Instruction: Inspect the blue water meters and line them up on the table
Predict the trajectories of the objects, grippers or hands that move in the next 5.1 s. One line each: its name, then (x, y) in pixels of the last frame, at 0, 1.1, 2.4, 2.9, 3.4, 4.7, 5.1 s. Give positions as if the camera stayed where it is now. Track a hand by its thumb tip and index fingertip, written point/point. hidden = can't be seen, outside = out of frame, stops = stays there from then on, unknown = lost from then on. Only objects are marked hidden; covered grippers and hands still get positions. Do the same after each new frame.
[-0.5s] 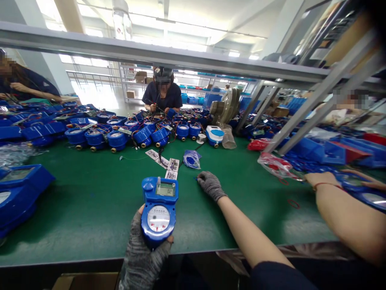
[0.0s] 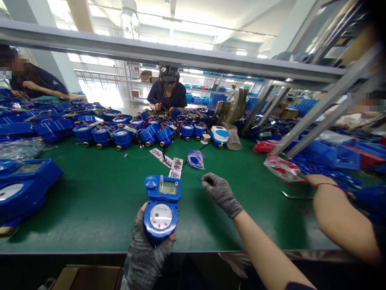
right hand: (203, 181)/(201, 181) (176, 215)/(175, 215) (179, 203)/(174, 204) (177, 204)/(175, 209) (178, 209)/(175, 212) (173, 205)/(172, 206) (178, 212)/(175, 208)

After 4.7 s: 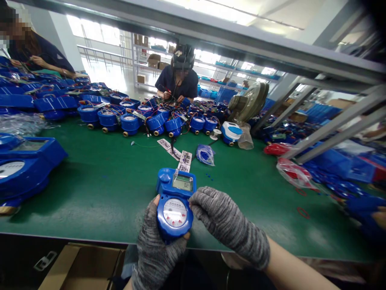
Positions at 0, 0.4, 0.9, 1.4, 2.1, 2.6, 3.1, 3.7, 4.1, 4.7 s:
blue water meter: (176, 201) (175, 201) (176, 203) (176, 203) (173, 203) (175, 204) (166, 209) (168, 205) (174, 205) (173, 196)
left hand: (179, 229)/(155, 201) (180, 229)/(155, 200) (180, 229)/(156, 199) (181, 229)/(155, 200) (182, 228)/(154, 201) (182, 229)/(156, 203) (182, 228)/(156, 201) (183, 231)/(156, 203) (176, 228)/(156, 198) (173, 217)/(157, 195)
right hand: (191, 204)/(189, 205) (199, 213)/(192, 207) (192, 204)/(181, 205) (191, 201)/(179, 195) (216, 181)/(214, 180) (210, 176)/(208, 177) (161, 197)/(160, 196) (161, 212)/(160, 207) (193, 186)/(189, 181) (212, 180)/(209, 180)

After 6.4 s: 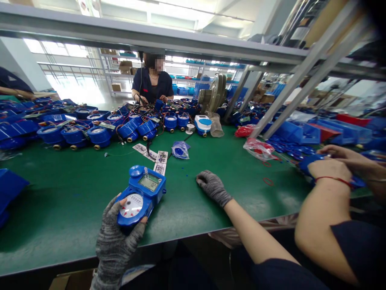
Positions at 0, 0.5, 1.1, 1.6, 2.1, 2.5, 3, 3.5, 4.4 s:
left hand: (142, 217)/(124, 201) (142, 217)/(123, 202) (142, 217)/(123, 202) (143, 217)/(124, 202) (144, 218)/(124, 201) (143, 217)/(124, 202) (144, 216)/(125, 201) (142, 219)/(124, 201) (132, 205)/(126, 195)
right hand: (200, 180)/(198, 179) (198, 176)/(196, 177) (199, 177)/(197, 177) (199, 178)/(197, 177) (199, 178)/(198, 179) (174, 192)/(173, 193) (167, 191)/(165, 190) (165, 192)/(165, 197) (188, 175)/(186, 177)

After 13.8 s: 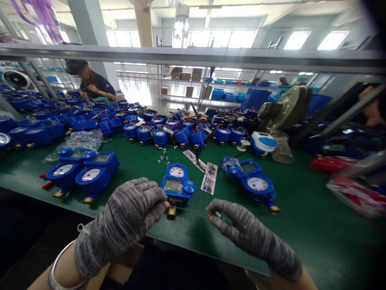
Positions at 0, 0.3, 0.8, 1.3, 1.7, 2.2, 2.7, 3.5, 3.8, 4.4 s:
clear plastic seal with green wire: (217, 214) (226, 277) (233, 238) (208, 236) (190, 234) (193, 230) (208, 232) (212, 232) (211, 231) (210, 231)
left hand: (173, 202)/(172, 204) (185, 245)/(187, 248) (165, 251)/(167, 246) (170, 247)/(170, 242) (188, 238)/(179, 215) (193, 225)/(197, 230) (196, 239)/(200, 240) (206, 230)/(207, 228) stops
right hand: (207, 216)/(202, 212) (202, 240)/(204, 244) (222, 213)/(227, 217) (213, 209)/(217, 214) (202, 205)/(206, 211) (197, 210)/(195, 203) (206, 236)/(208, 229) (211, 237)/(209, 224) (211, 236)/(208, 222) (209, 234)/(206, 222)

